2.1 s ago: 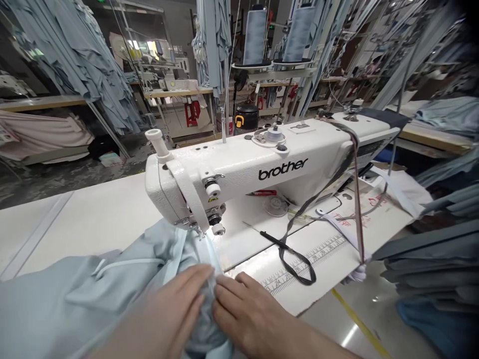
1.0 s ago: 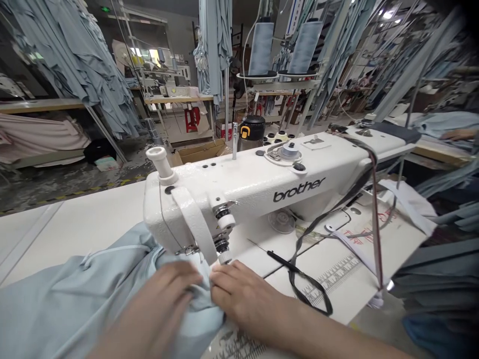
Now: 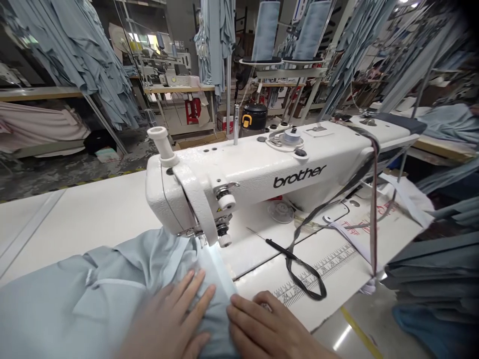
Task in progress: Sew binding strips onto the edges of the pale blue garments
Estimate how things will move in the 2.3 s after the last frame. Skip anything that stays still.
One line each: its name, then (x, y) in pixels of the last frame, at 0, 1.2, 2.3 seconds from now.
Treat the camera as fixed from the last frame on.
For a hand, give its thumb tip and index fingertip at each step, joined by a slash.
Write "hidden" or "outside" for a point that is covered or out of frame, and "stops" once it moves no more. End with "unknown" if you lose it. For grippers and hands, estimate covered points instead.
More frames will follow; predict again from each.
pale blue garment with white label: (123, 294) (114, 273) (106, 270)
left hand: (205, 325)/(214, 290) (200, 285)/(203, 254) (194, 279)/(197, 269)
right hand: (242, 335)/(229, 328) (225, 287)/(218, 288) (221, 267)/(205, 265)

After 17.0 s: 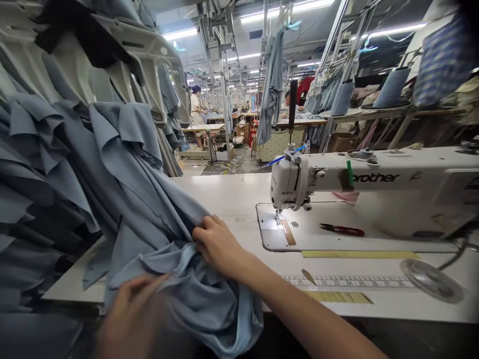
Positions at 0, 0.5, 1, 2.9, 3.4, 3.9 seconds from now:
pale blue garment with bound edge: (168, 249) (173, 253) (255, 260) (255, 232) (260, 234) (231, 230)
right hand: (199, 243)/(196, 246) (292, 317)/(287, 328) (299, 308)/(287, 287) (290, 248)/(284, 245) (284, 244)/(279, 241) (284, 245)/(285, 248)

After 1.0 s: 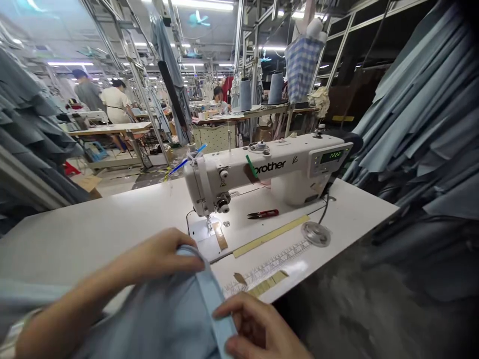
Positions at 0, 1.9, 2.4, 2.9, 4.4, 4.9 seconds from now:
pale blue garment with bound edge: (161, 314) (182, 253) (184, 258) (136, 276) (180, 256) (182, 263)
left hand: (195, 272)/(188, 271) (202, 213)/(200, 214) (196, 230)/(192, 237) (176, 293)/(178, 282) (206, 287)/(211, 272) unknown
right hand: (214, 352)/(205, 326) (219, 257)/(213, 257) (213, 255)/(208, 254) (211, 258)/(212, 262) (228, 297)/(224, 306) (226, 288)/(220, 299)

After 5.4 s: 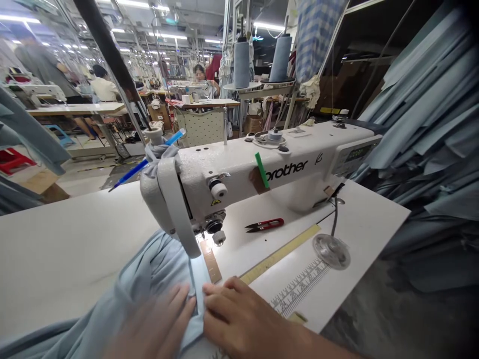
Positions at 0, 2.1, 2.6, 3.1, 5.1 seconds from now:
pale blue garment with bound edge: (146, 289) (130, 330) (112, 332) (137, 318) (137, 303)
left hand: (170, 348)/(192, 306) outside unknown
right hand: (205, 325)/(208, 328) (215, 306)/(200, 302) (178, 287)/(181, 292) (208, 353)/(205, 347) outside

